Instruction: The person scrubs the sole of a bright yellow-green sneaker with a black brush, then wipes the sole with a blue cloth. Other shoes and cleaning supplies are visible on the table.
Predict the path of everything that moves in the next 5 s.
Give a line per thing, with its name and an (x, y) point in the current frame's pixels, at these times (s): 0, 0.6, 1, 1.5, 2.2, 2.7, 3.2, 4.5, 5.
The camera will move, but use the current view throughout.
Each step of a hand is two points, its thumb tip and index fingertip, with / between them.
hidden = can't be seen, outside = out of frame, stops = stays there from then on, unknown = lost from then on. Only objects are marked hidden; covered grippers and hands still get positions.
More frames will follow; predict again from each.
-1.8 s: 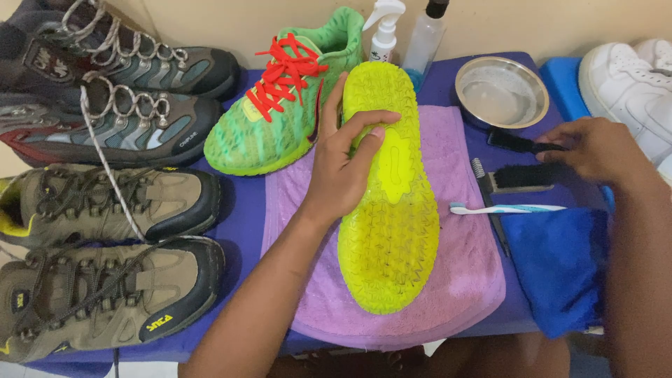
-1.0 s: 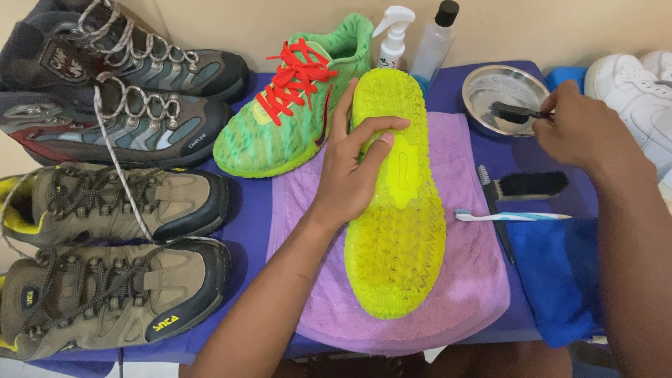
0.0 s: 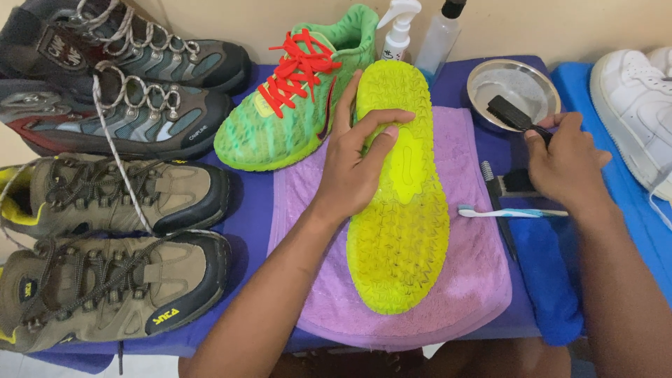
small black scrubbing brush: (525, 122) (531, 118) (554, 113) (451, 176) (425, 236) (423, 253) (443, 255) (439, 284) (456, 265)
right hand: (530, 135)/(549, 126) (550, 132)/(540, 114) (573, 126)/(564, 116) (441, 175)/(471, 155) (403, 247)/(440, 213) (396, 269)/(436, 238) (415, 278)/(457, 234) (411, 310)/(465, 274) (427, 287)/(491, 249)

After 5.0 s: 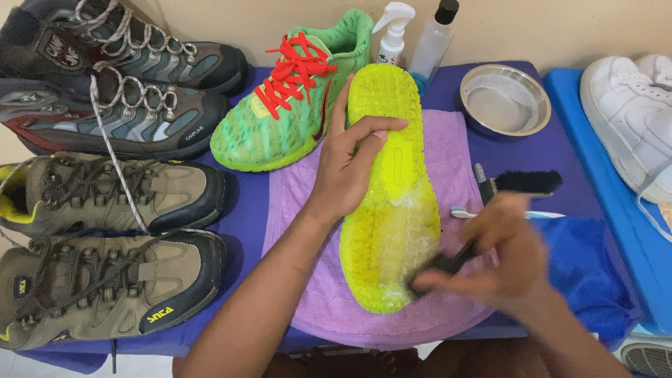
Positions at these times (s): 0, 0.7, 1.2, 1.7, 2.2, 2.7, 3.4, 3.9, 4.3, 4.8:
small black scrubbing brush: (449, 264) (444, 232) (441, 227) (425, 251) (416, 192) (410, 171) (396, 252) (417, 256) (432, 258) (394, 274)
right hand: (421, 285)/(483, 248) (412, 244)/(469, 207) (412, 246)/(467, 204) (392, 276)/(447, 244) (381, 213)/(439, 164) (372, 190)/(426, 148) (360, 279)/(410, 241) (382, 272)/(443, 244) (392, 273)/(459, 245) (353, 293)/(421, 280)

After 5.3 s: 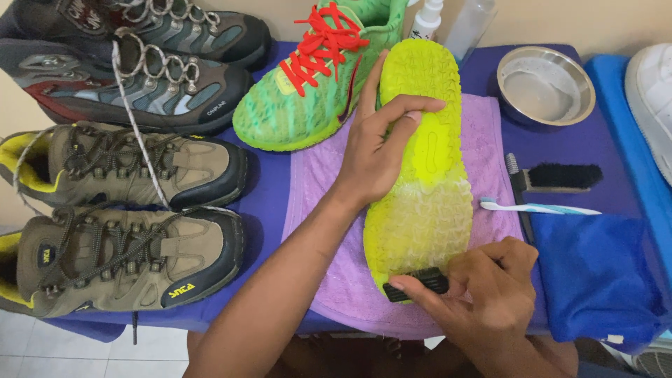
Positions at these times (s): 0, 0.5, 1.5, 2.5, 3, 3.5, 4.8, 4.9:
small black scrubbing brush: (432, 281) (419, 278) (430, 182) (403, 211) (436, 155) (416, 207) (451, 208) (479, 152)
sneaker with bright yellow-green sole: (421, 171) (422, 171) (418, 169) (405, 168) (419, 175) (409, 172) (419, 173) (419, 172)
left hand: (416, 114)/(439, 104) (417, 115)/(441, 104) (404, 111)/(428, 77) (399, 109)/(413, 73) (402, 108)/(417, 72) (396, 103)/(424, 75) (398, 105)/(431, 84) (400, 105)/(431, 84)
right hand: (392, 281)/(457, 296) (382, 288)/(445, 282) (387, 192)/(458, 170) (364, 231)/(408, 197) (385, 164)/(452, 133) (371, 227)/(428, 197) (408, 226)/(467, 193) (434, 155)/(517, 134)

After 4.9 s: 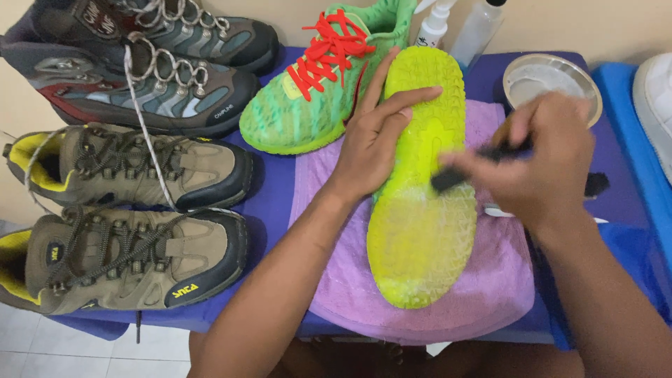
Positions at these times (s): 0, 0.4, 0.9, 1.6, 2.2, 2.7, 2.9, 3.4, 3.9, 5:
small black scrubbing brush: (483, 159) (451, 160) (460, 138) (401, 228) (399, 236) (415, 289) (463, 260) (460, 257) (455, 269) (453, 294)
right hand: (439, 161)/(522, 141) (405, 174)/(470, 141) (419, 127)/(492, 125) (366, 247)/(421, 230) (358, 245)/(416, 232) (374, 294)/(444, 285) (424, 264)/(491, 261) (420, 259)/(480, 251) (413, 284)/(478, 262) (408, 297)/(478, 303)

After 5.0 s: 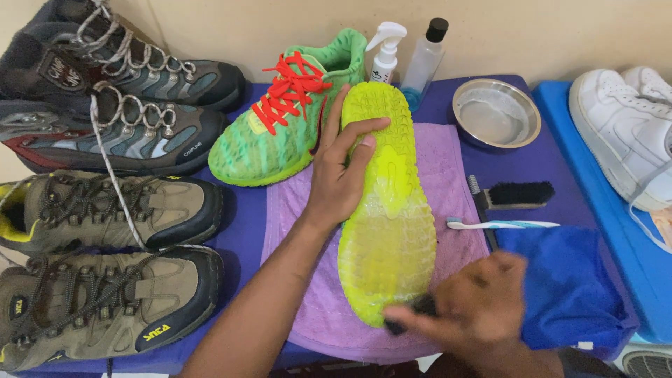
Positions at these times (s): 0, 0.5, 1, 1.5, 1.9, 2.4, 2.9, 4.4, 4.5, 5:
small black scrubbing brush: (424, 308) (431, 273) (400, 310) (385, 331) (427, 282) (429, 235) (439, 180) (441, 169) (445, 163) (422, 223)
right hand: (383, 315)/(447, 314) (392, 278)/(456, 277) (355, 317)/(428, 318) (352, 345)/(405, 332) (385, 289)/(450, 289) (391, 245)/(454, 238) (401, 185)/(453, 175) (405, 159)/(455, 165) (418, 143)/(463, 157) (387, 242)/(428, 211)

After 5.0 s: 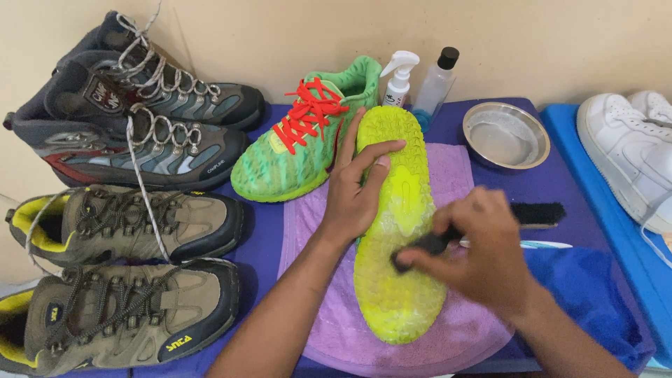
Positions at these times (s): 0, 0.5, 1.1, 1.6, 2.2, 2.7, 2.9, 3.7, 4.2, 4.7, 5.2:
small black scrubbing brush: (434, 244) (440, 230) (438, 189) (406, 240) (411, 231) (413, 259) (401, 295) (435, 288) (450, 281) (460, 290) (464, 292)
right hand: (399, 262)/(439, 233) (408, 248)/(451, 221) (400, 204)/(436, 178) (371, 267)/(403, 231) (371, 254)/(412, 221) (377, 277)/(417, 252) (372, 316)/(406, 280) (405, 307)/(434, 276) (423, 299)/(447, 271) (433, 310)/(458, 281) (433, 304)/(475, 285)

